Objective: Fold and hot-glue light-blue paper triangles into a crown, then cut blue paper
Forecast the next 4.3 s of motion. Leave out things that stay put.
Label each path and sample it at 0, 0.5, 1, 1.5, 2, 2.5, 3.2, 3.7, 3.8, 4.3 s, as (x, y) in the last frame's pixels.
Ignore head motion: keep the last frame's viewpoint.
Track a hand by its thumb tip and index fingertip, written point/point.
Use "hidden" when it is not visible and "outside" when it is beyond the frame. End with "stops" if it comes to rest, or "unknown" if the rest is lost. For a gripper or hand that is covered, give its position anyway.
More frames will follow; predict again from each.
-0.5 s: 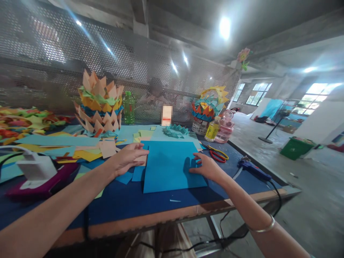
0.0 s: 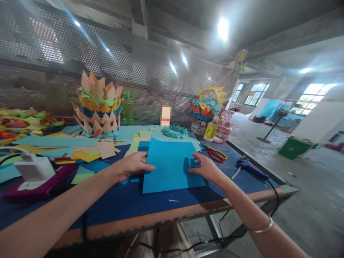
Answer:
large blue paper sheet: (172, 165) (170, 149) (169, 150) (173, 163) (169, 152) (169, 154) stops
left hand: (159, 166)/(160, 157) (155, 157)/(154, 150) (150, 157)/(152, 159) (154, 171)/(154, 171) (154, 156)/(139, 159) (152, 158)/(142, 161) (152, 165)/(169, 161) (152, 167)/(169, 167) stops
right hand: (188, 171)/(191, 153) (188, 156)/(185, 146) (184, 157)/(185, 156) (188, 167)/(183, 163) (183, 153)/(194, 155) (183, 157)/(195, 157) stops

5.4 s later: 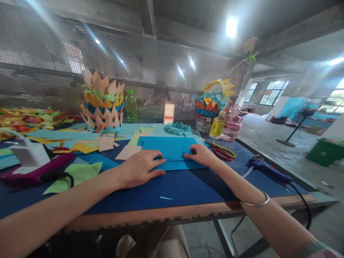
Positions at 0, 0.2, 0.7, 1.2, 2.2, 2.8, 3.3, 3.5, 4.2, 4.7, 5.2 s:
right hand: (184, 155)/(195, 155) (184, 154)/(195, 155) (184, 155)/(194, 156) (185, 153)/(188, 144) (172, 158)/(176, 154) (178, 158)/(184, 152) (184, 158)/(190, 151) (188, 158)/(193, 151) (184, 147)/(185, 149) (172, 160)/(175, 159) (172, 161)/(175, 159)

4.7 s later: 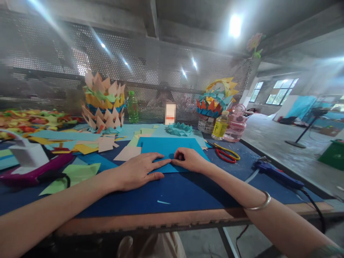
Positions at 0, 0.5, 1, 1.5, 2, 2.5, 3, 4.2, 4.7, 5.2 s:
left hand: (163, 175)/(171, 160) (158, 172)/(166, 163) (157, 169)/(166, 164) (154, 170)/(160, 166) (144, 161)/(147, 160) (145, 158)/(149, 157) (161, 178)/(170, 161) (162, 181)/(171, 160) (160, 174)/(167, 157) unknown
right hand: (172, 161)/(175, 160) (172, 162)/(175, 160) (172, 162)/(175, 160) (172, 162)/(175, 160) (172, 162)/(176, 160) (172, 162)/(175, 160) (173, 162)/(176, 161) (173, 161)/(174, 158) (174, 162)/(176, 159) (188, 162)/(188, 156)

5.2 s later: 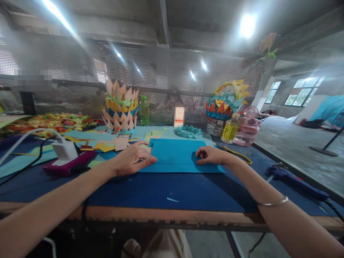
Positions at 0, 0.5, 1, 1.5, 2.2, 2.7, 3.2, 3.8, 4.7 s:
peach paper square: (144, 153) (144, 153) (144, 153) (144, 153) (144, 153) (144, 153) (144, 153) (141, 149) (138, 145)
large blue paper sheet: (178, 152) (178, 152) (176, 152) (177, 152) (175, 151) (177, 148) (178, 148) (178, 145) (176, 154)
right hand: (196, 163)/(196, 158) (204, 164)/(200, 158) (200, 150)/(199, 150) (197, 149)/(204, 156) (195, 146)/(200, 150) (199, 146)/(201, 148) (200, 147)/(201, 147) (200, 147)/(201, 147) (197, 149)/(199, 152)

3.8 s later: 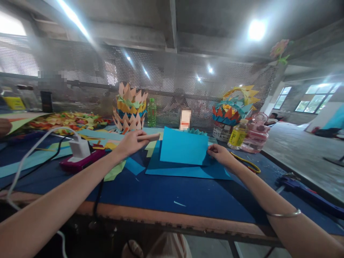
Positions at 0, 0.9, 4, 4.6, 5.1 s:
peach paper square: (150, 151) (147, 146) (155, 178) stops
large blue paper sheet: (184, 148) (182, 156) (188, 141) (183, 153) (184, 155)
left hand: (150, 141)/(149, 141) (150, 143)/(145, 136) (163, 140)/(165, 139) (157, 145)/(164, 141) (160, 158)/(165, 163)

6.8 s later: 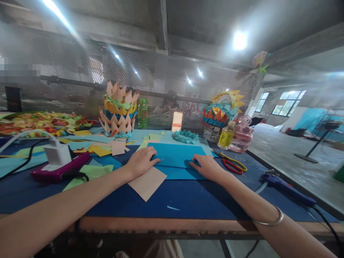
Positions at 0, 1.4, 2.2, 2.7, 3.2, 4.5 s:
left hand: (161, 159)/(153, 160) (171, 176)/(176, 169) (171, 174)/(176, 168) (170, 174)/(175, 168) (166, 167)/(162, 172) (161, 159)/(158, 159)
right hand: (189, 163)/(193, 164) (177, 163)/(183, 158) (187, 163)/(190, 158) (191, 161)/(194, 157) (194, 159)/(198, 156) (191, 164)/(195, 163)

